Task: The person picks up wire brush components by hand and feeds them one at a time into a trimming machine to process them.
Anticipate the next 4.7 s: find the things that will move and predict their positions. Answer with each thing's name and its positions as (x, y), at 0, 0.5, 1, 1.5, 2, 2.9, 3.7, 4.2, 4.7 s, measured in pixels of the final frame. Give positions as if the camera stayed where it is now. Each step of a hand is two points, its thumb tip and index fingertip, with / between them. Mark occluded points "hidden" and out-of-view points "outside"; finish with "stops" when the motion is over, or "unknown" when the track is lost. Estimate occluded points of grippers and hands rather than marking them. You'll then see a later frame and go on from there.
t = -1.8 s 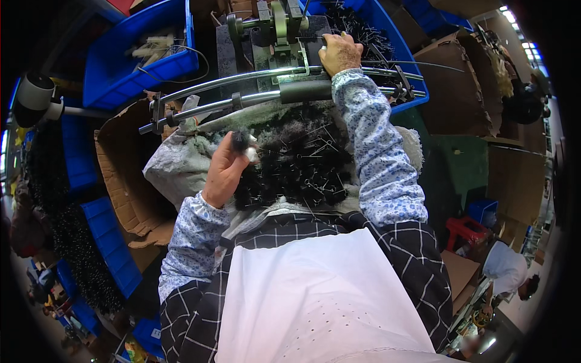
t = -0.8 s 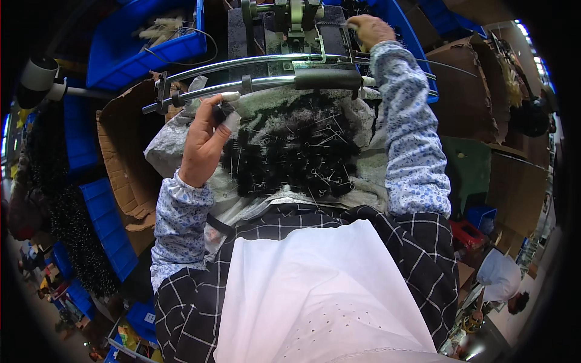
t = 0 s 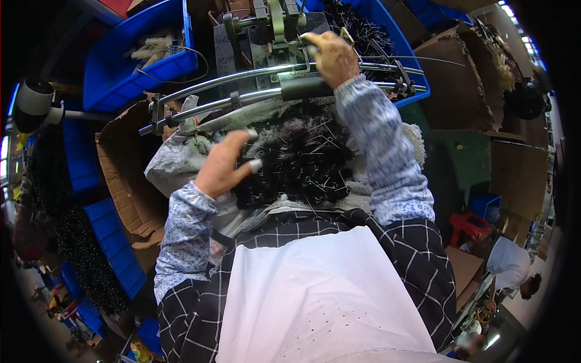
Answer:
sliding machine carriage with dark sleeve: (309, 88) (307, 87) (305, 88) (276, 92) (314, 87) (307, 88) (317, 81) (272, 92) (313, 86)
black wire brush: (304, 42) (305, 34) (307, 36) (284, 36) (314, 30) hidden hidden hidden hidden
black wire brush: hidden (252, 162) (237, 146) (232, 136) (230, 122) (306, 35) (320, 42) (280, 38) (311, 33)
black wire brush: hidden hidden hidden hidden hidden (238, 148) (247, 135) (217, 120) (224, 119)
left hand: (255, 164)/(249, 134) (250, 171)/(251, 155) (241, 155)/(241, 134) (238, 146)/(237, 123) (233, 134)/(230, 112) (241, 156)/(230, 137) (248, 154)/(243, 136) (225, 126)/(219, 117) (231, 120)/(223, 110)
right hand: (310, 51)/(301, 45) (316, 37)/(309, 31) (317, 44)/(322, 31) (295, 44)/(299, 38) (344, 24)/(343, 22) (316, 38)/(313, 32) (328, 45)/(331, 29) (292, 45)/(294, 39) (328, 29)/(325, 27)

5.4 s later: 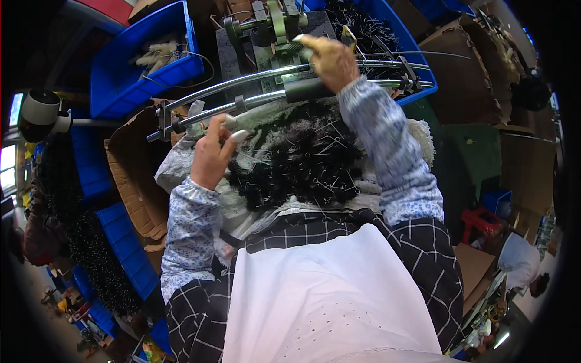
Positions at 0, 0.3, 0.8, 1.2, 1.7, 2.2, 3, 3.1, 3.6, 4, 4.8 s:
sliding machine carriage with dark sleeve: (311, 89) (312, 89) (312, 89) (290, 93) (310, 90) (320, 89) (311, 88) stops
black wire brush: (299, 44) (308, 33) (305, 32) (294, 36) (312, 37) hidden hidden hidden hidden hidden hidden
black wire brush: hidden (223, 155) (238, 144) (237, 128) (231, 125) (259, 118) (308, 34) (305, 33) (302, 34) stops
black wire brush: hidden hidden hidden hidden hidden hidden (234, 167) (232, 167) (229, 158) (232, 153) (235, 146)
left hand: (243, 135)/(232, 121) (235, 154)/(228, 148) (245, 149)/(242, 136) (243, 138)/(239, 119) (224, 138)/(231, 115) (256, 129)/(257, 110) (236, 175)/(229, 159) (235, 174)/(228, 155) (234, 165)/(228, 148) (237, 159)/(232, 142) (240, 155)/(236, 139)
right hand: (308, 55)/(300, 47) (320, 38)/(316, 31) (315, 38)/(313, 26) (306, 45)/(308, 36) (323, 44)/(326, 33) (375, 21)/(375, 10) (320, 35)/(315, 29) (316, 35)/(311, 29) (312, 36)/(309, 29) (314, 36)/(308, 31) (312, 37)/(303, 28)

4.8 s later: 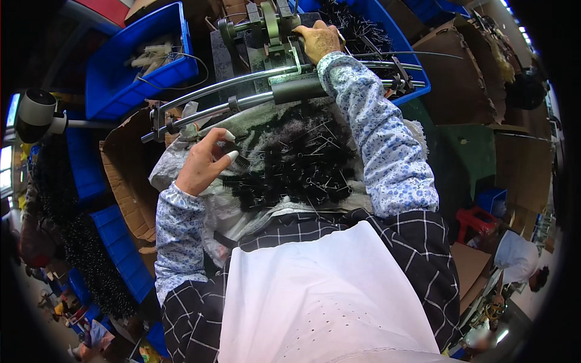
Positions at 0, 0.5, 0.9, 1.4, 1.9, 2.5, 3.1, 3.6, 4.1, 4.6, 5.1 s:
sliding machine carriage with dark sleeve: (300, 90) (296, 91) (279, 92) (302, 90) (307, 90) (304, 88) (304, 88) (304, 88) (303, 90) (304, 90) (297, 91)
black wire brush: (292, 34) (291, 31) (284, 38) (304, 37) (309, 34) (306, 35) hidden hidden hidden hidden hidden
black wire brush: (228, 147) (264, 125) (236, 139) (233, 126) (254, 130) (234, 144) (268, 117) (276, 67) (299, 35) stops
black wire brush: hidden hidden hidden hidden hidden hidden hidden hidden (249, 164) (226, 147) (229, 136)
left hand: (233, 155)/(229, 139) (269, 133)/(266, 113) (243, 149)/(238, 129) (224, 135)/(223, 121) (240, 136)/(243, 121) (222, 151)/(222, 134) (258, 134)/(259, 117) (235, 156)/(227, 133) (241, 174)/(247, 156) (232, 156)/(228, 139) (236, 145)/(228, 124)
right hand: (305, 38)/(295, 30) (300, 43)/(305, 28) (295, 47)/(299, 40) (315, 41)/(319, 36) (333, 29)/(328, 25) (336, 32)/(327, 29) (299, 85)/(292, 77) (287, 71)/(279, 64) (312, 37)/(306, 33) (308, 38)/(304, 31) (311, 44)/(313, 38)

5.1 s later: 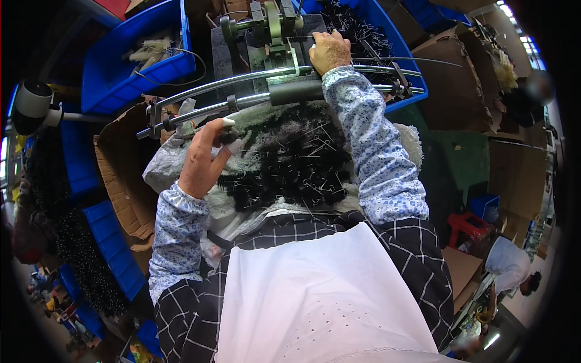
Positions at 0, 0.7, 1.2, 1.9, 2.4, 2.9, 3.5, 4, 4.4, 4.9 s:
sliding machine carriage with dark sleeve: (298, 93) (306, 91) (304, 93) (303, 91) (301, 92) (282, 93) (307, 89) stops
black wire brush: (228, 134) (219, 126) (266, 115) (300, 37) (295, 36) (289, 38) (308, 37) hidden hidden hidden
black wire brush: hidden hidden hidden hidden (266, 146) (228, 132) (236, 119) (277, 102) (308, 36) (301, 37)
black wire brush: hidden hidden hidden hidden hidden (217, 147) (218, 142) (257, 123) (237, 141) (239, 141)
left hand: (234, 144)/(228, 123) (222, 137)/(218, 116) (270, 123)/(271, 102) (274, 161)/(280, 152) (258, 149)/(264, 139) (231, 140)/(223, 118) (233, 130)/(227, 113) (273, 118)/(266, 99) (248, 122)/(243, 122) (256, 133)/(248, 134)
right hand: (314, 45)/(316, 40) (322, 40)/(323, 34) (327, 65)/(321, 56) (312, 39)/(308, 34) (303, 39)/(300, 30) (300, 48)/(304, 39) (322, 35)/(325, 31) (303, 80)/(294, 72) (316, 40)/(313, 32) (311, 40)/(308, 34)

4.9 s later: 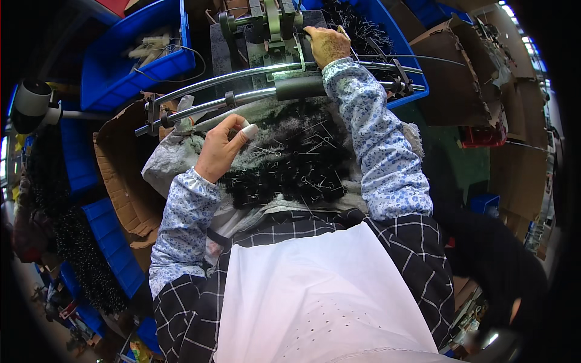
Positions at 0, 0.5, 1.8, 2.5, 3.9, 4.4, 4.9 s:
black wire brush: (237, 137) (246, 132) (273, 107) (300, 33) (308, 33) hidden hidden
black wire brush: hidden hidden hidden hidden (241, 130) (267, 109) (278, 95)
black wire brush: hidden hidden hidden hidden (234, 138) (259, 118) (267, 119)
left hand: (254, 129)/(247, 130) (251, 136)/(251, 124) (272, 120)/(273, 103) (286, 153)/(302, 133) (233, 145)/(239, 129) (262, 130)/(269, 114) (266, 130)/(267, 118)
right hand: (310, 36)/(307, 29) (311, 40)/(316, 25) (360, 21)/(363, 15) (310, 37)/(308, 30) (317, 37)/(321, 33) (316, 59)/(315, 52) (279, 92)/(275, 85)

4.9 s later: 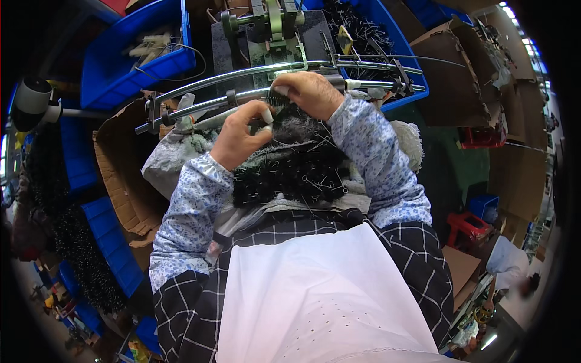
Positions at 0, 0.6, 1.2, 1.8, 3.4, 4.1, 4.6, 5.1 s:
black wire brush: (278, 94) (264, 96) (303, 32) (298, 30) hidden hidden hidden hidden
black wire brush: (267, 118) (257, 123) (261, 132) (261, 128) (262, 103) (300, 32) stops
black wire brush: hidden hidden hidden hidden hidden (236, 187) (226, 167) (212, 146)
left hand: (266, 130)/(267, 117) (261, 132)/(262, 118) (266, 141)/(267, 125) (266, 137)/(268, 122) (263, 112)/(259, 88) (243, 197)/(232, 175) (229, 172)/(225, 157) (216, 155)/(215, 140)
right hand: (279, 91)/(275, 85) (275, 104)/(270, 89) (315, 36)/(310, 30) (311, 39)/(313, 25) (278, 109)/(276, 102) (312, 34)/(308, 26) (313, 33)/(309, 26) (314, 39)/(316, 24)

